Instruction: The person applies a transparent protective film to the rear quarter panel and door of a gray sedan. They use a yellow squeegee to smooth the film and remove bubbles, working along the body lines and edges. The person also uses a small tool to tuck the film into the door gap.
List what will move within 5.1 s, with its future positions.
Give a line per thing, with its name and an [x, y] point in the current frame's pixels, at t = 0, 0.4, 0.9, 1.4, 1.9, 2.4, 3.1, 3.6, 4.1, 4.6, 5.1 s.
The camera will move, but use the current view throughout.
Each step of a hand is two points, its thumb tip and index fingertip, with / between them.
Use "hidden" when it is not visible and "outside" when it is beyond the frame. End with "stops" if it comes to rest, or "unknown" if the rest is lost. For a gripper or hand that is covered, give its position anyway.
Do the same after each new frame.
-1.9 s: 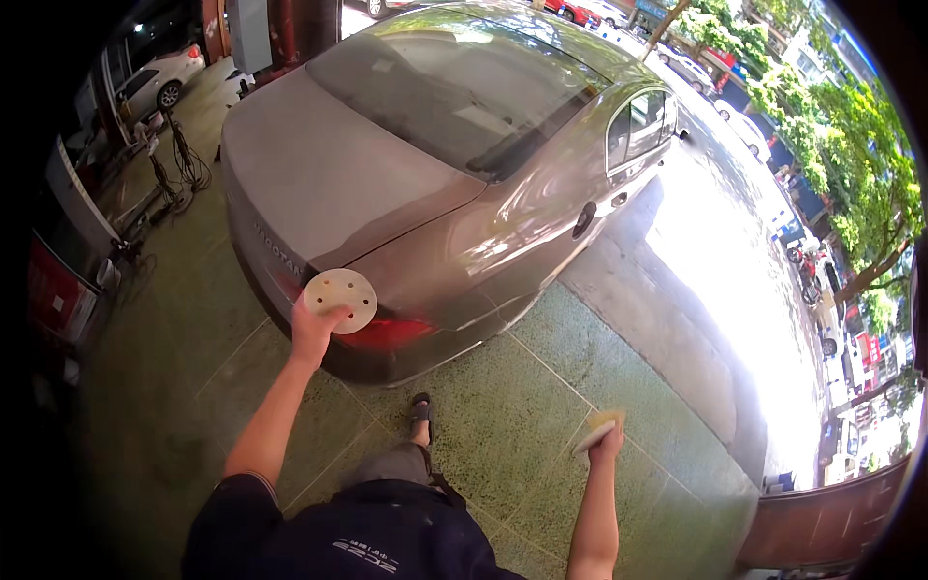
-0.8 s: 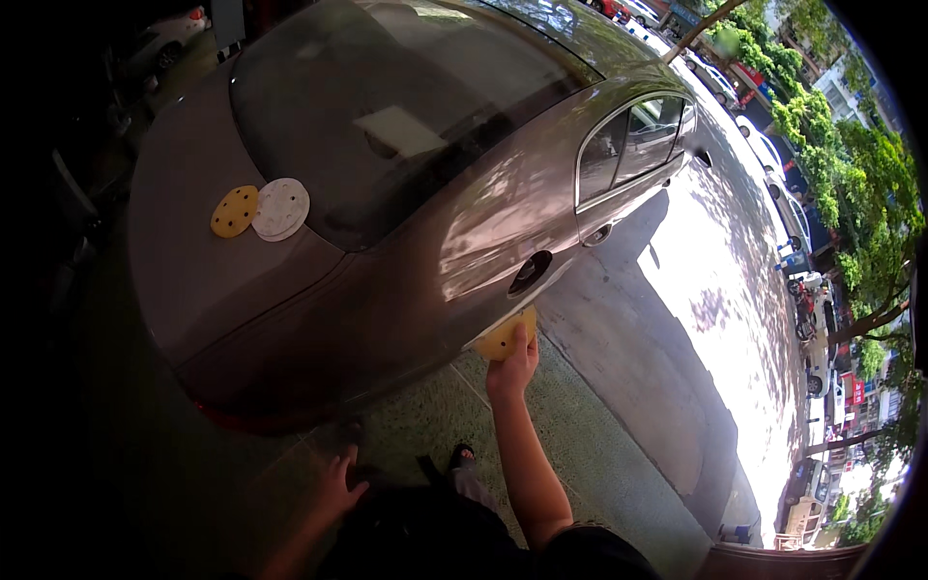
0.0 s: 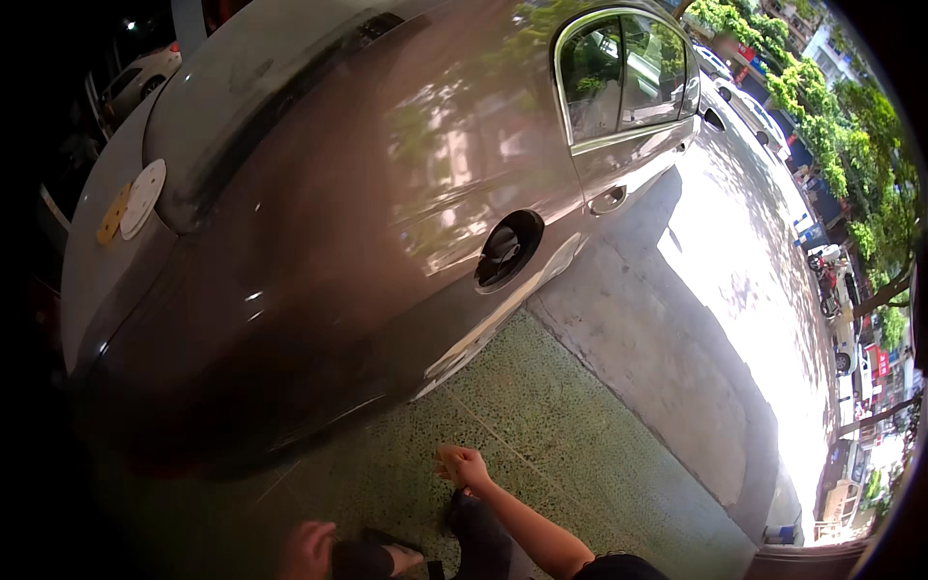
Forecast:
left hand: [323, 529]/[319, 515] [189, 436]/[160, 400] [180, 419]/[160, 390] [225, 423]/[202, 405] [330, 397]/[283, 375] [313, 453]/[290, 418] [424, 491]/[426, 487] [420, 472]/[422, 468] [417, 470]/[419, 462] [421, 476]/[422, 472] [400, 473]/[401, 470]
right hand: [444, 453]/[436, 453] [404, 464]/[404, 463] [373, 457]/[370, 452] [371, 462]/[368, 463] [382, 455]/[379, 451] [396, 412]/[380, 402] [394, 343]/[379, 331] [405, 341]/[392, 331] [308, 388]/[291, 388] [338, 373]/[320, 383] [383, 339]/[363, 335]

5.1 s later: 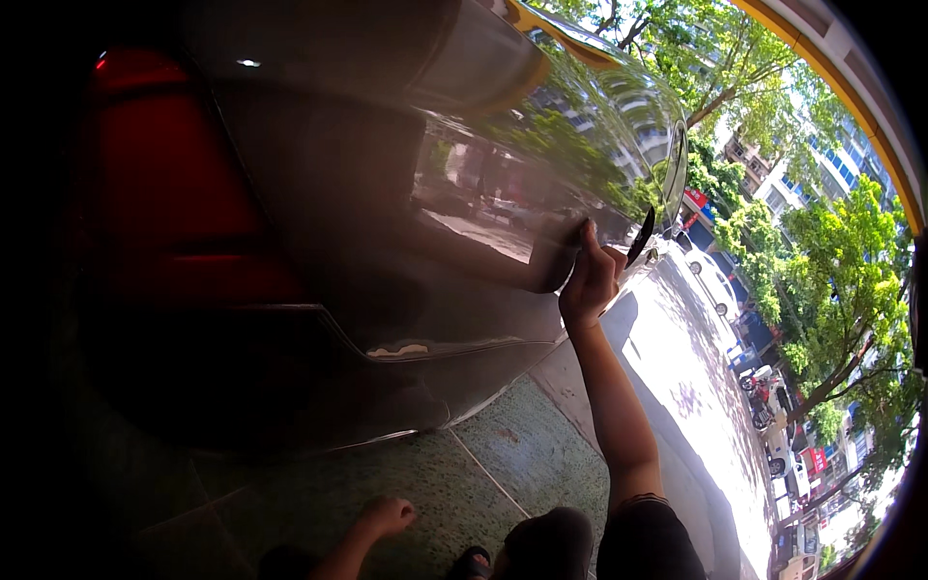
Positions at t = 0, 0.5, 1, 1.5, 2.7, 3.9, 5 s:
yellow perforated sanding disc: hidden hidden [388, 516] [417, 513] [411, 486] [410, 496] hidden
left hand: [416, 520]/[411, 517] [391, 505]/[390, 497] [383, 375]/[421, 302] [498, 246]/[534, 160] [511, 251]/[550, 173] [675, 412]/[675, 426] [442, 305]/[393, 224]
right hand: [586, 249]/[589, 227] [573, 219]/[580, 194] [392, 532]/[375, 527] [419, 522]/[405, 519] [416, 496]/[398, 490] [413, 506]/[399, 501] [411, 495]/[396, 490]

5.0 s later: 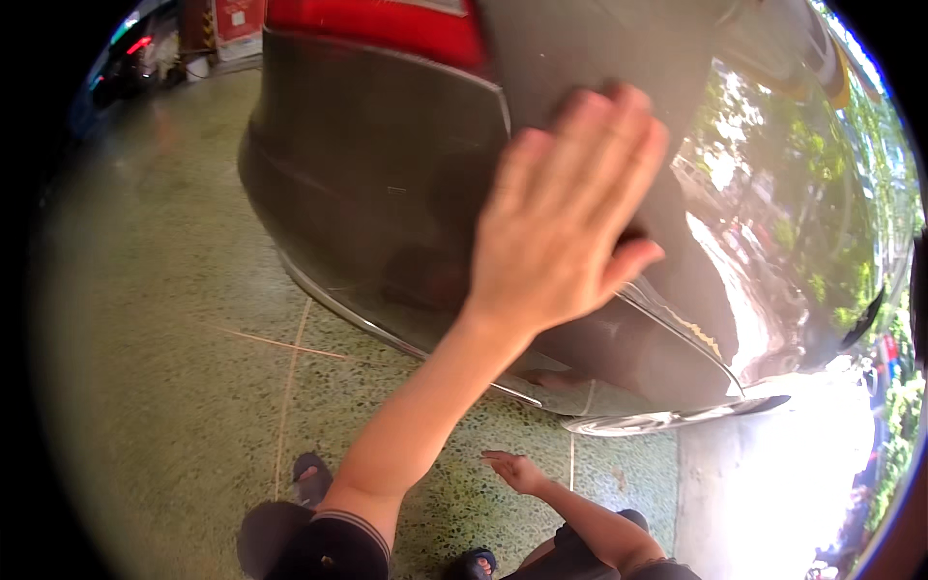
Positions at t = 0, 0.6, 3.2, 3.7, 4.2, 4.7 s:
left hand: [663, 251]/[640, 123] [392, 258]/[381, 208] unknown
right hand: [491, 468]/[482, 454] [672, 322]/[649, 299] [695, 456]/[700, 435] [782, 387]/[792, 369] [717, 383]/[719, 364] [765, 379]/[773, 365]

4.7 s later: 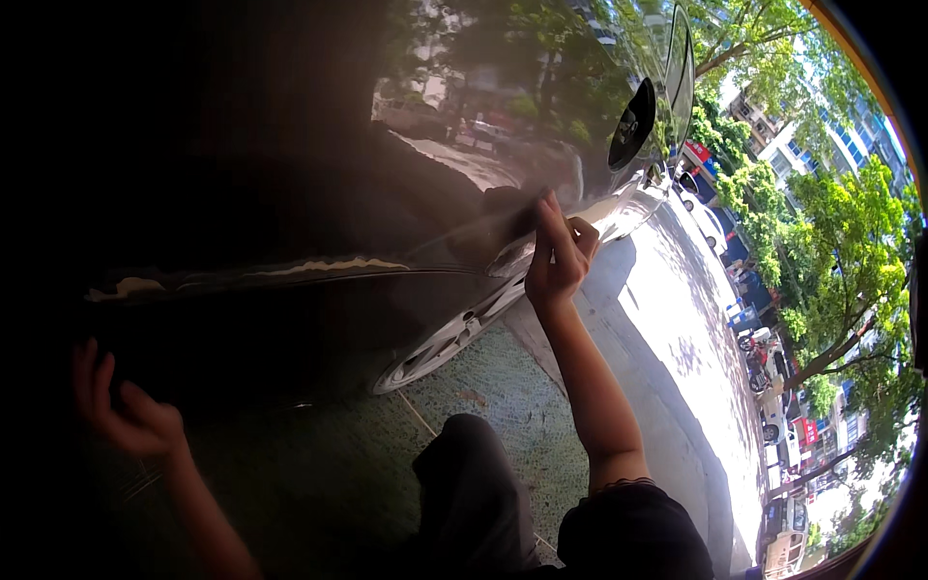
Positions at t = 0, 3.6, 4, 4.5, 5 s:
yellow perforated sanding disc: hidden [628, 191] [621, 213] [610, 217] [609, 221]
left hand: [114, 380]/[96, 350] [412, 178]/[379, 97] [366, 204]/[310, 115] [313, 77]/outside [652, 168]/[662, 163]
right hand: [540, 223]/[538, 203] [619, 190]/[636, 178] [614, 209]/[633, 201] [601, 217]/[622, 205] [604, 219]/[620, 209]

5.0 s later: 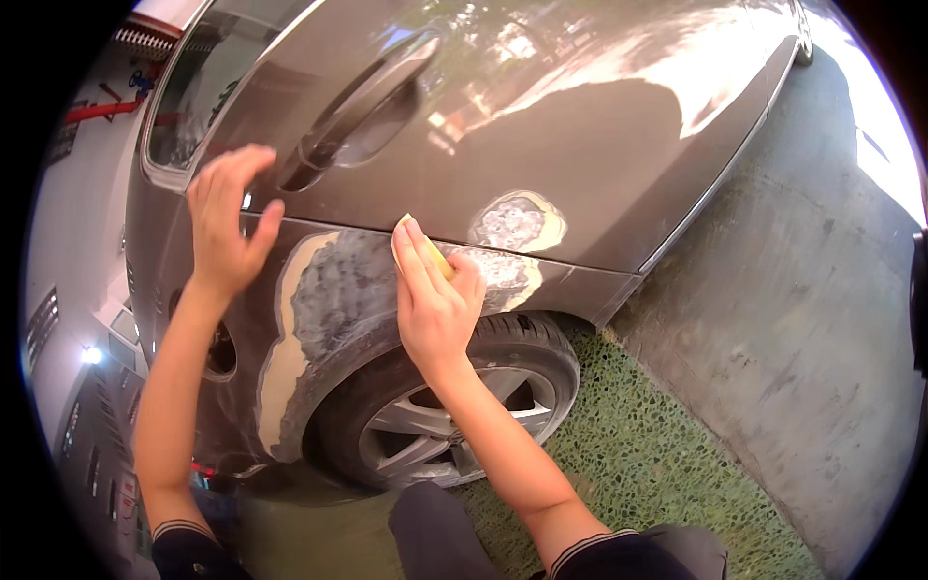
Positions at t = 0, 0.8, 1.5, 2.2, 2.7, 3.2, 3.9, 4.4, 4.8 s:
yellow perforated sanding disc: [429, 254] [512, 151] [597, 241] [578, 307] [563, 348] [557, 369] [550, 330] [581, 297] [579, 281]
left hand: [269, 207]/[266, 165] [287, 159]/[287, 124] [299, 150]/[305, 125] [301, 140]/[309, 121] [255, 135]/[268, 113] [243, 124]/[260, 106] [245, 123]/[266, 105] stops
right hand: [406, 272]/[400, 231] [495, 162]/[498, 124] [587, 251]/[599, 221] [566, 312]/[585, 276] [556, 345]/[579, 324] [546, 360]/[567, 348] [527, 329]/[562, 306] [554, 288]/[585, 280] [558, 280]/[581, 270]

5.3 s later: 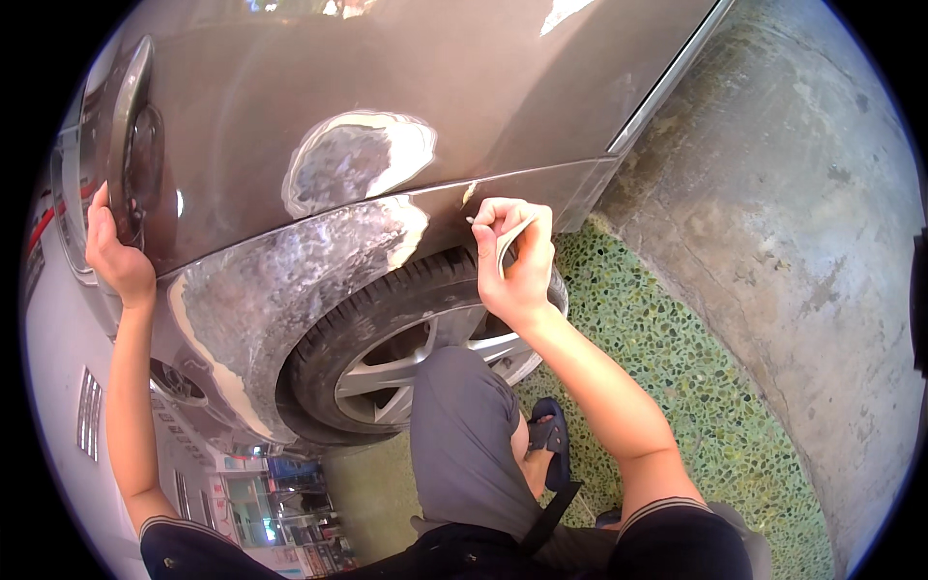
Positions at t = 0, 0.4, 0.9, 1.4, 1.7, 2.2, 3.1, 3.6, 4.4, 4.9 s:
yellow perforated sanding disc: [509, 244] [667, 201] [528, 187] [501, 172] [524, 196] [522, 178] [494, 248] [498, 251] [500, 217] [501, 196]
right hand: [475, 227]/[497, 224] [600, 168]/[638, 177] [468, 196]/[515, 189] [462, 197]/[507, 171] [461, 200]/[516, 186] [476, 194]/[512, 187] [477, 212]/[491, 209] [476, 215]/[492, 213] [592, 180]/[618, 185] [478, 200]/[499, 187]

